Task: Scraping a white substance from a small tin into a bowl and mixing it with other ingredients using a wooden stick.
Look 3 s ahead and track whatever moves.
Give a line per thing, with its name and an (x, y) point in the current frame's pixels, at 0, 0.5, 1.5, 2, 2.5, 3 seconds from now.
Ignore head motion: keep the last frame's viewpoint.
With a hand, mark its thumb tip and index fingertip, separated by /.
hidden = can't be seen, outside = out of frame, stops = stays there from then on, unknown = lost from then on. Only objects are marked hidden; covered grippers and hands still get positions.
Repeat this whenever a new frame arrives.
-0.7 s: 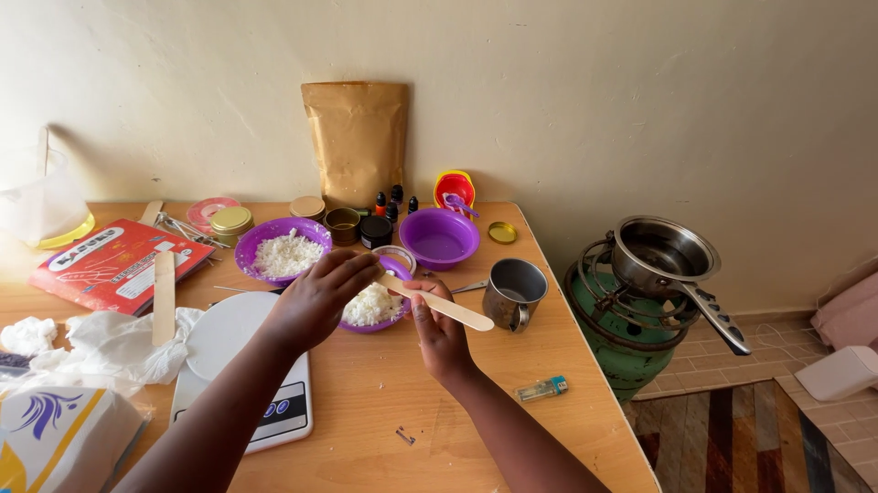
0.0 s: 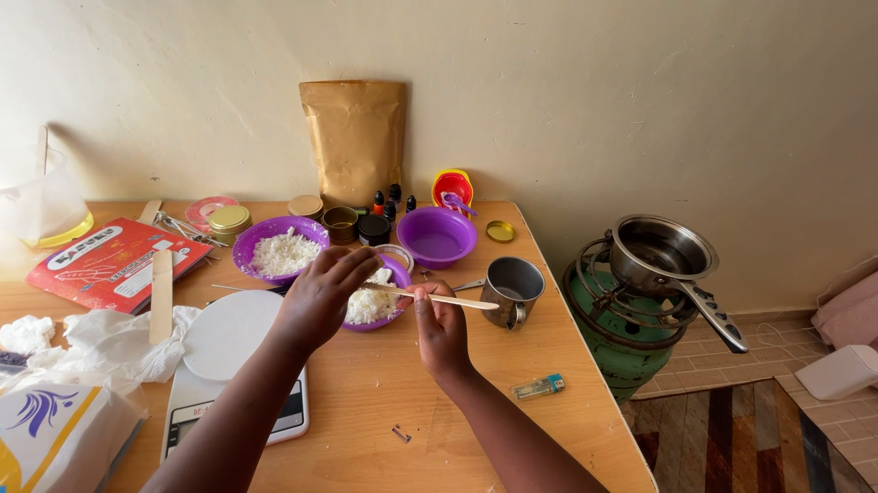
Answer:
flat wooden stick: (429, 296) (413, 313) (406, 318) (448, 290) (432, 289) (430, 296)
left hand: (344, 283)/(377, 261) (347, 281)/(360, 267) (338, 294)/(351, 260) stops
right hand: (421, 294)/(407, 294) (400, 313)/(396, 305) (392, 318)/(390, 303) (445, 281)/(421, 279) (436, 283)/(413, 285) (425, 293)/(411, 290)

